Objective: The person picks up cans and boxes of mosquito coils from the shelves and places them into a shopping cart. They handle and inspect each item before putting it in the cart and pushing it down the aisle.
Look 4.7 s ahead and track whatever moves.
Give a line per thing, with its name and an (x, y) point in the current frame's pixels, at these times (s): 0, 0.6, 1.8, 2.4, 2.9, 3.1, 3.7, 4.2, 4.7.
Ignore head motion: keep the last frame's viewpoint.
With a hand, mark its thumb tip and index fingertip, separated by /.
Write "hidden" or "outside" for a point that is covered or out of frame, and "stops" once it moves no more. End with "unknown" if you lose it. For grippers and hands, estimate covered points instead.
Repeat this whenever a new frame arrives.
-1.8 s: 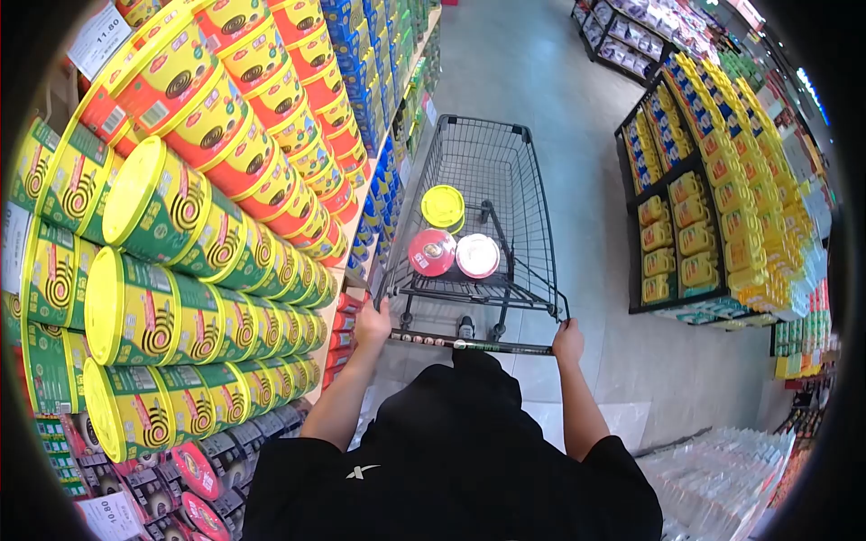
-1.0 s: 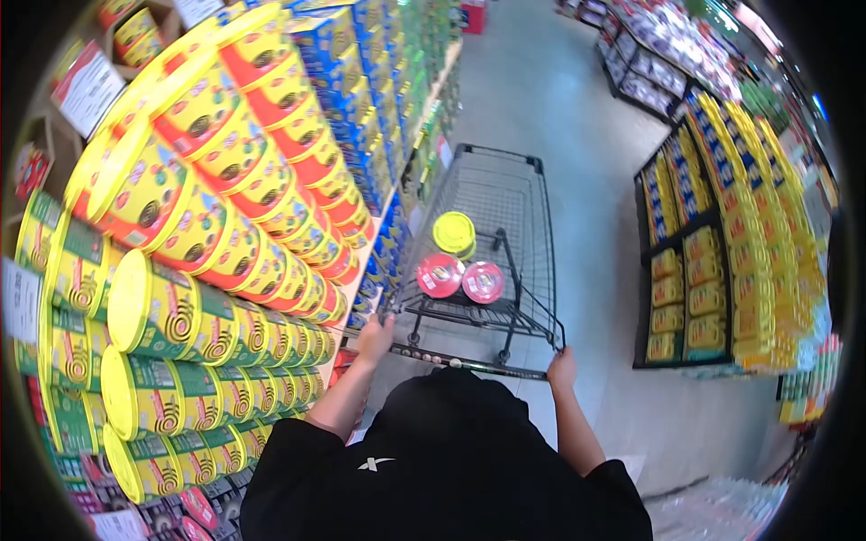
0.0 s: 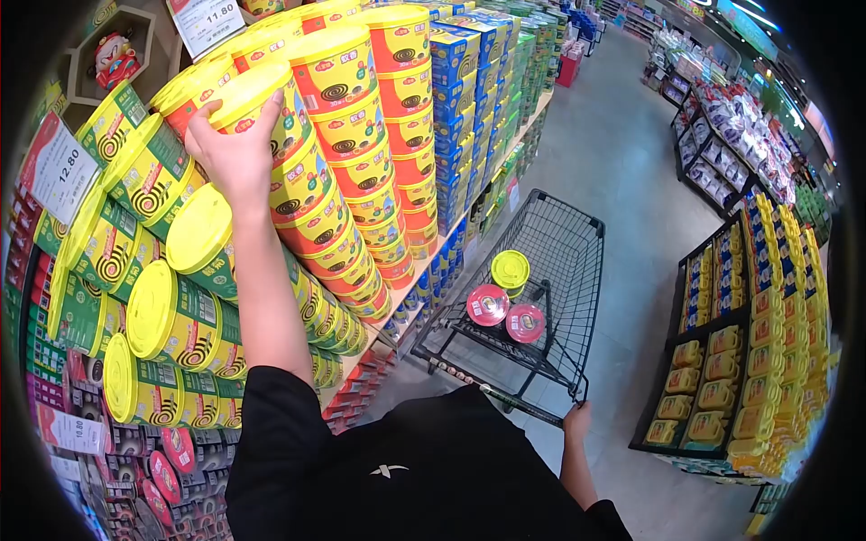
black wire shopping cart: (528, 304) (536, 295) (536, 295) (536, 295) (545, 280) (545, 277) (539, 272) (539, 280) (533, 290)
yellow and orange mosquito coil can: (257, 115) (366, 203) (512, 362) (563, 331) (572, 273) (560, 278) (543, 289) (539, 298) (543, 289)
left hand: (278, 96)/(211, 105) (347, 263)/(290, 181) (495, 358)/(491, 335) (473, 335)/(457, 303) (464, 328)/(447, 305) (462, 327)/(448, 305) (454, 332)/(444, 308) (453, 334)/(444, 310) (459, 329)/(443, 309)
right hand: (576, 405)/(579, 406) (575, 376)/(600, 369) (538, 373)/(538, 364) (575, 349)/(571, 342) (578, 280)/(578, 280) (564, 282)/(565, 284) (547, 293)/(550, 292) (548, 303)/(549, 303) (550, 304)/(553, 299)

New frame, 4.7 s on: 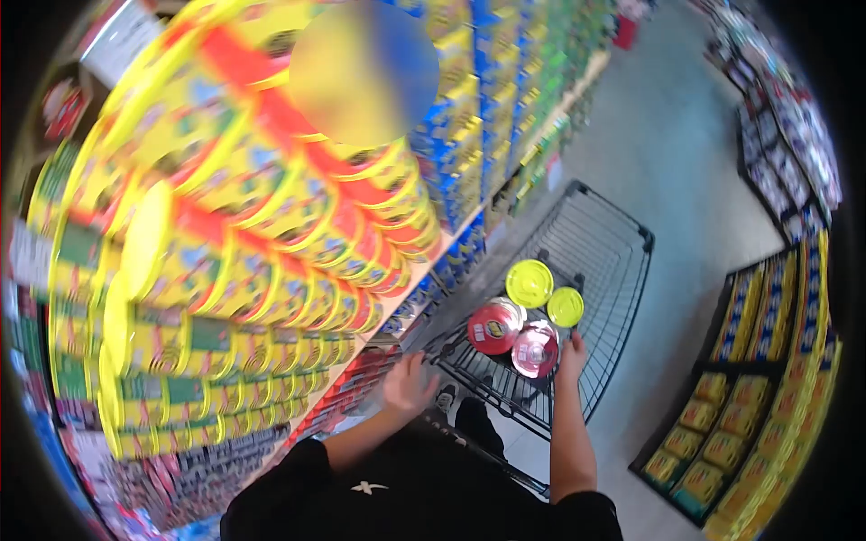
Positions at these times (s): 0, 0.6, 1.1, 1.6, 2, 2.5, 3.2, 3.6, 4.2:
black wire shopping cart: (548, 318) (543, 335) (550, 328) (555, 314) stops
yellow and orange mosquito coil can: (176, 115) (245, 65) (230, 65) (418, 281) (496, 431) (499, 416) (601, 305) (576, 303) (570, 302)
left hand: (435, 378)/(419, 352) (163, 103)/(79, 141) (150, 95)/(99, 127) (352, 498)/(258, 381) (457, 490)/(465, 445) (481, 425)/(484, 381) (435, 372)/(415, 343) (441, 370)/(422, 345) (442, 369)/(420, 344)
right hand: (564, 341)/(571, 333) (523, 424)/(538, 408) (518, 430)/(535, 416) (493, 491)/(516, 441) (511, 463)/(505, 434) (511, 448)/(518, 426) (607, 323)/(607, 317) (580, 314)/(583, 313) (573, 314)/(576, 311)

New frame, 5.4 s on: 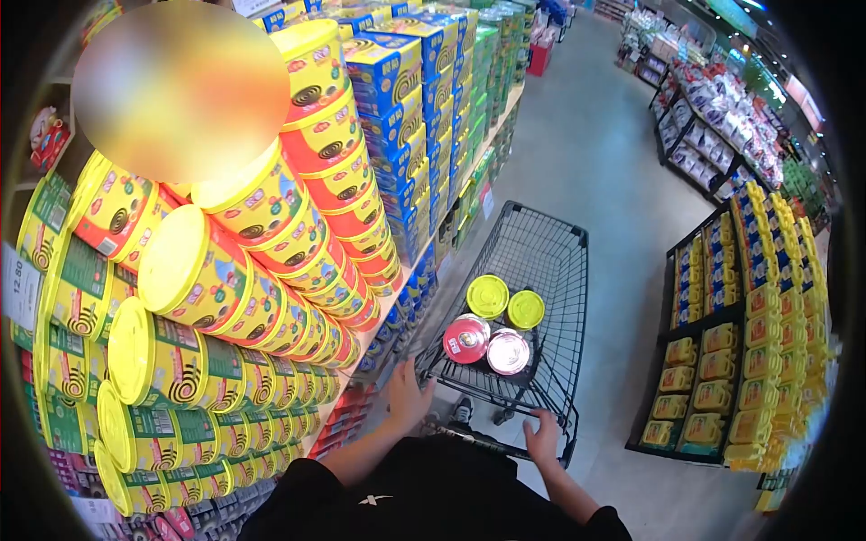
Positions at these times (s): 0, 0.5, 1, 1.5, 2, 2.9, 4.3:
yellow and orange mosquito coil can: (311, 65) (322, 56) (318, 54) (453, 252) (505, 403) (527, 310) (553, 246)
left hand: (434, 380)/(414, 356) (325, 47)/(220, 37) (320, 44)/(260, 49) (476, 356)/(439, 282) (506, 446)/(515, 402) (420, 388)/(405, 369) (413, 385)/(399, 375)
right hand: (526, 425)/(533, 415) (509, 444)/(512, 440) (510, 445)/(511, 443) (543, 417)/(546, 392) (538, 412)/(525, 404) (541, 310)/(543, 308) (563, 443)/(569, 443)

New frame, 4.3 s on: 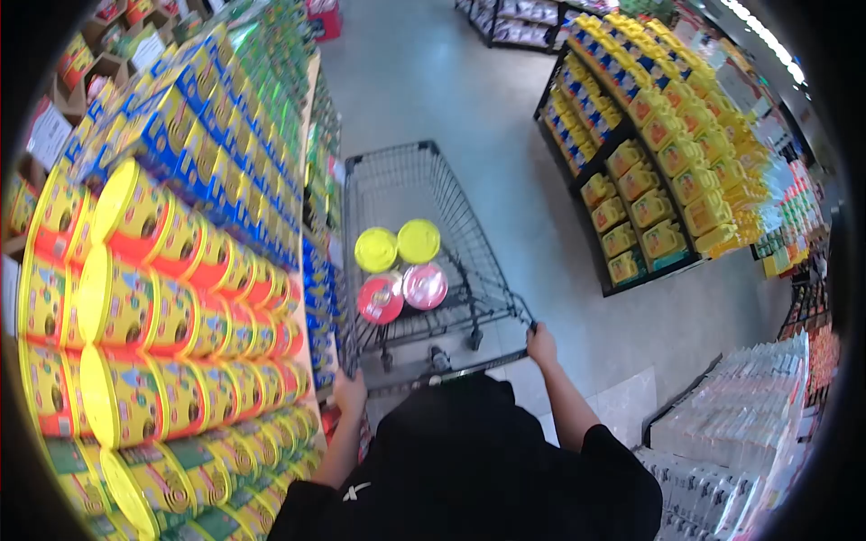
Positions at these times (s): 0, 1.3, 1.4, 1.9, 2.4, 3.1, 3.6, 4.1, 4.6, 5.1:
black wire shopping cart: (417, 264) (411, 211) (412, 198) (416, 149) (413, 124) (410, 113) (397, 113) (401, 112) (400, 111) (395, 104)
blue and yellow mosquito coil box: (156, 135) (156, 135) (156, 135) (156, 135) (156, 135) (156, 135) (156, 135) (149, 132) (150, 138) (151, 110)
left hand: (360, 370)/(345, 369) (349, 287)/(336, 286) (351, 270)/(339, 272) (357, 211)/(346, 215) (354, 173)/(347, 178) (356, 157)/(348, 165) (281, 91)/(254, 88) (163, 128)/(122, 118) (167, 129)/(130, 126) (185, 108)/(136, 97)
right hand: (529, 331)/(535, 328) (515, 261)/(522, 264) (512, 245)/(521, 249) (504, 187)/(512, 193) (494, 158)/(501, 166) (484, 136)/(496, 126) (395, 129)/(391, 123) (388, 135)/(383, 131) (383, 135)/(378, 132) (366, 131)/(358, 126)

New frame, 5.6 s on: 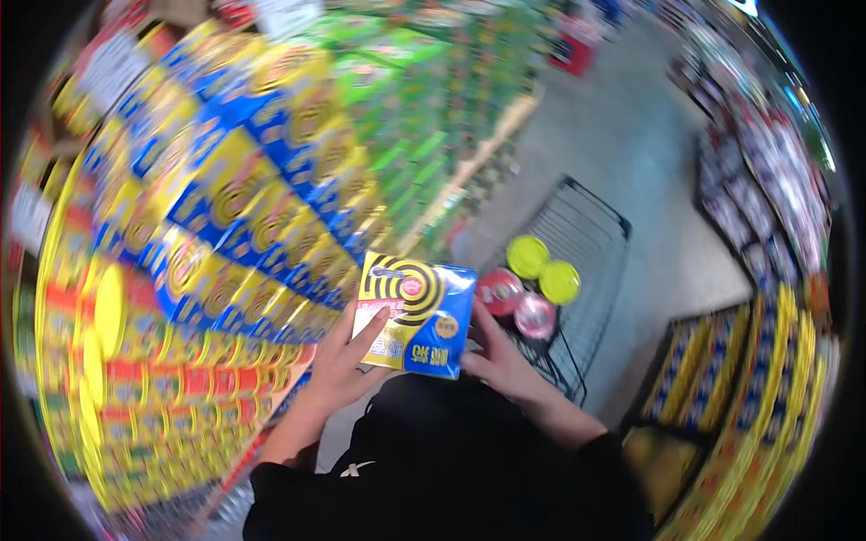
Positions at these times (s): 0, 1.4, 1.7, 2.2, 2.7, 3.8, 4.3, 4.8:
blue and yellow mosquito coil box: (414, 314) (542, 314) (540, 301) (503, 293) stops
blue and yellow mosquito coil box: (213, 172) (213, 172) (213, 172) (213, 172) (213, 172) (407, 283) (570, 321) (540, 321)
left hand: (396, 364)/(390, 310) (419, 339)/(400, 302) (418, 337)/(401, 300) (415, 339)/(397, 305) (253, 262)/(204, 251) (386, 330)/(354, 289) (483, 338)/(482, 290) (432, 334)/(420, 296)
right hand: (455, 362)/(466, 295) (546, 330)/(556, 318) (545, 318)/(552, 303) (506, 308)/(519, 292) (505, 313)/(522, 301) (523, 346)/(519, 292) (576, 336)/(581, 322) (542, 332)/(554, 316)

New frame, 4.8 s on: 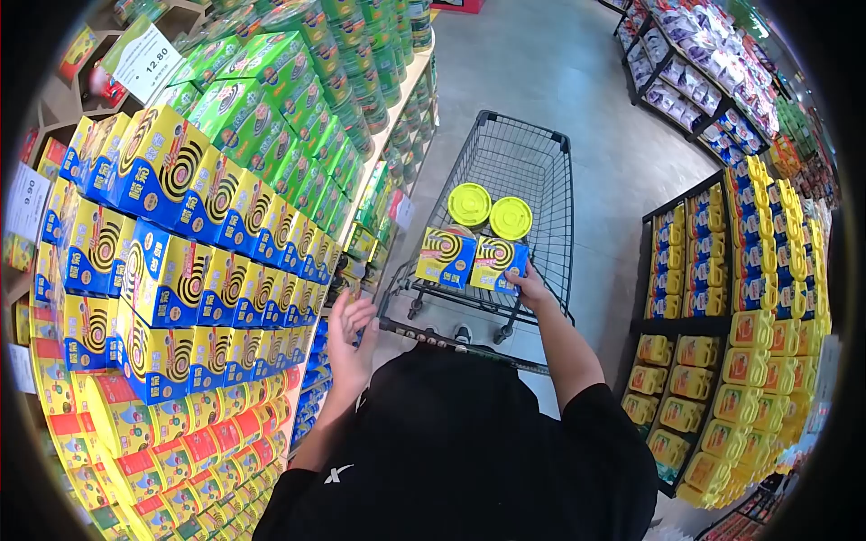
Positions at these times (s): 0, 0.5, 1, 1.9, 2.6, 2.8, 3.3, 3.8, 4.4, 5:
blue and yellow mosquito coil box: (160, 165) (160, 165) (154, 158) (315, 203) (518, 218) (507, 190) (467, 202) stops
left hand: (375, 324)/(347, 291) (261, 300)/(224, 284) (158, 178)/(101, 178) (304, 273)/(235, 240) (421, 317)/(402, 277) (402, 327)/(380, 294) (366, 345)/(337, 324) (375, 323)/(348, 298) (407, 301)/(386, 281) (394, 296)/(388, 289)
right hand: (505, 275)/(513, 255) (503, 277)/(512, 261) (527, 270)/(544, 264) (502, 260)/(500, 231) (532, 229)/(526, 221) (518, 195)/(519, 189) (473, 206)/(480, 201) (485, 219)/(497, 214) (565, 352)/(586, 342) (566, 343)/(567, 351)

